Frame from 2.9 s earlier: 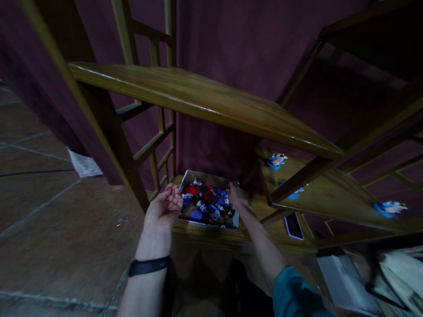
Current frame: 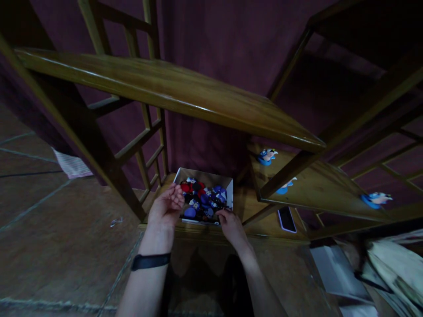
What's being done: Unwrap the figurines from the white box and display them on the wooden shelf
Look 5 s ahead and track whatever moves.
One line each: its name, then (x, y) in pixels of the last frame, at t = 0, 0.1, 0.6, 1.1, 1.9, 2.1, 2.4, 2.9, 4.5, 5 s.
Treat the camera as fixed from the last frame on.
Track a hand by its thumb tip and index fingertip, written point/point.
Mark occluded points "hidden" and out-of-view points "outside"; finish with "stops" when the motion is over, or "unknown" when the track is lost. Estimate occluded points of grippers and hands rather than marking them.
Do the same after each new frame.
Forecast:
light blue round figurine base: hidden hidden hidden (213, 212) (213, 199) (212, 200) (213, 201) (181, 189) hidden hidden
left hand: (177, 190)/(176, 186) (183, 189)/(182, 185) (203, 204)/(210, 202) (206, 207)/(209, 205) (213, 202)/(211, 196) (212, 201)/(211, 196) (211, 200)/(211, 193) (181, 192)/(176, 186) (223, 208)/(226, 205) (224, 210)/(225, 209)
right hand: (221, 216)/(215, 214) (220, 218)/(213, 215) (218, 218)/(211, 213) (221, 220)/(214, 212) (216, 202)/(213, 199) (219, 201)/(215, 198) (221, 200)/(216, 198) (230, 199)/(224, 197) unknown

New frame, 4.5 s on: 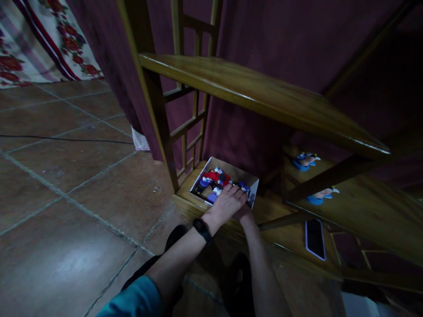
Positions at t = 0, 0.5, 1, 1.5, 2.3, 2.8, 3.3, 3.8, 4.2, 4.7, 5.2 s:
light blue round figurine base: hidden hidden hidden (209, 173) (215, 175) (216, 174) (210, 169) (208, 169) (208, 168) (210, 169) (219, 175)
left hand: (243, 200)/(246, 199) (244, 202)/(245, 202) (232, 189)/(238, 186) (210, 175)/(208, 168) (217, 178)/(215, 170) (216, 177)/(214, 171) (210, 173)/(208, 166) (208, 173)/(206, 166) (208, 172)/(206, 164) (209, 174)/(208, 166) (218, 178)/(217, 172)

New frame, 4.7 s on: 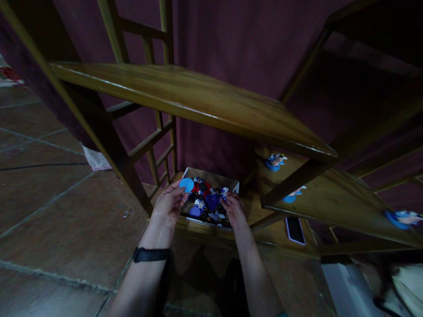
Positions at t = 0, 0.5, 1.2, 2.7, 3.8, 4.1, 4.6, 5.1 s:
light blue round figurine base: (187, 185) (197, 189) (173, 184) (170, 182) (175, 182) (176, 182) (165, 181) (164, 181)
left hand: (187, 190)/(184, 181) (197, 193)/(195, 186) (176, 187)/(171, 181) (173, 183)/(170, 177) (216, 207)/(220, 206) (180, 185)/(175, 177) (166, 183)/(162, 176) (166, 184)/(162, 178)
right hand: (228, 197)/(229, 196) (224, 198)/(223, 191) (227, 203)/(223, 196) (223, 200)/(219, 199) (212, 213)/(207, 209) (207, 202)/(201, 199) (187, 203)/(185, 193) (208, 201)/(204, 195)

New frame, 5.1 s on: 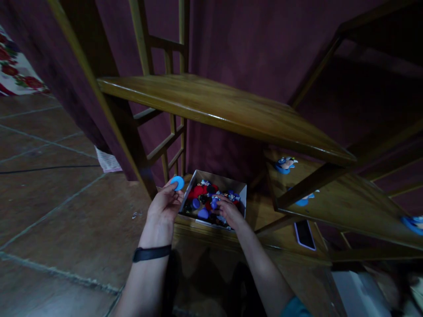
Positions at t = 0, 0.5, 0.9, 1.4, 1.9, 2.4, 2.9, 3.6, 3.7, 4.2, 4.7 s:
light blue round figurine base: (176, 183) (176, 182) (184, 183) (191, 184) (185, 184) (187, 184) (190, 185) stops
small purple figurine: (215, 203) (215, 196) (222, 201) (232, 201) hidden hidden hidden hidden hidden hidden hidden
left hand: (179, 186)/(174, 179) (179, 186)/(174, 180) (185, 186)/(182, 179) (192, 187)/(189, 179) (187, 186)/(183, 179) (190, 187)/(186, 179) (192, 186)/(188, 179) stops
right hand: (217, 203)/(213, 197) (215, 199)/(216, 192) (227, 200)/(224, 197) (233, 201)/(233, 197) (233, 201)/(230, 197) (212, 218)/(215, 204) (240, 210)/(233, 205) (219, 220)/(211, 215) (224, 216)/(215, 210) (225, 203)/(224, 193) (215, 220)/(211, 212)

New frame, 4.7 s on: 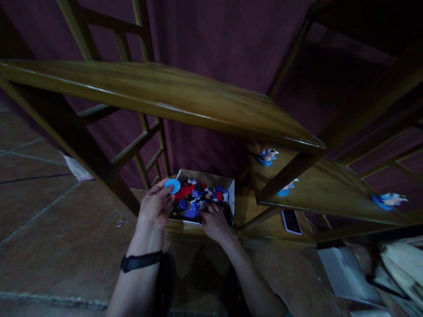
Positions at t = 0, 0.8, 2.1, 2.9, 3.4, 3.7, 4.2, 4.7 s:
light blue round figurine base: (172, 186) (169, 186) (169, 187) (167, 186) (164, 186) stops
left hand: (174, 188)/(170, 180) (170, 188)/(166, 180) (171, 189)/(167, 181) (169, 189)/(165, 181) (166, 188)/(163, 180) (166, 188)/(162, 179) stops
right hand: (203, 219)/(198, 212) (207, 211)/(198, 210) (230, 204)/(222, 193) (201, 214)/(193, 210) (216, 203)/(207, 197) (199, 201)/(191, 193) (204, 191)/(196, 186) (197, 204)/(185, 200)

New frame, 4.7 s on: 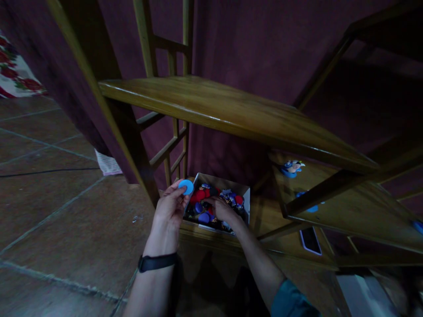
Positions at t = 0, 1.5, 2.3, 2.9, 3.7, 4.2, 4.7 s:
left hand: (187, 189)/(184, 180) (189, 189)/(185, 180) (191, 191)/(190, 181) (194, 190)/(189, 182) (196, 191)/(192, 183) (195, 191)/(192, 183) (192, 191)/(188, 183)
right hand: (213, 209)/(202, 203) (209, 207)/(201, 202) (229, 212)/(223, 210) (237, 215)/(231, 215) (243, 208)/(237, 204) (229, 209)/(222, 204) (234, 209)/(229, 203)

